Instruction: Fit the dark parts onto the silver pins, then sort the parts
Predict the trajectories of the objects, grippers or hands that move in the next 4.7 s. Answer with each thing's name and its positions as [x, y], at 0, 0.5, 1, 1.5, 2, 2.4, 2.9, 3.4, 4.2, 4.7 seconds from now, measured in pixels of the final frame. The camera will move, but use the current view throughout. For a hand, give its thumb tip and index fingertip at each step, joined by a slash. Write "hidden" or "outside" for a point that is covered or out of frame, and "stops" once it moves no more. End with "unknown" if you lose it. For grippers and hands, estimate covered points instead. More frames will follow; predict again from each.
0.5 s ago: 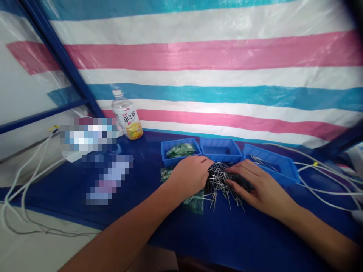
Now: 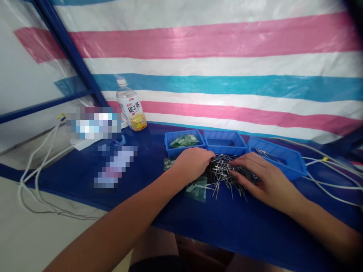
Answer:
left hand: [209, 159]/[214, 160] [210, 156]/[216, 155] [206, 159]/[216, 158] [209, 151]/[218, 148] [233, 161]/[244, 157] [236, 161]/[241, 154] [236, 163]/[244, 156] [234, 165]/[228, 159] [236, 163]/[240, 155] [234, 164]/[234, 161]
right hand: [235, 175]/[229, 167] [235, 175]/[229, 167] [235, 176]/[229, 169] [235, 174]/[230, 168] [237, 169]/[236, 166] [242, 163]/[240, 155] [239, 165]/[237, 163] [237, 167]/[236, 160] [241, 163]/[240, 159] [237, 166]/[235, 164]

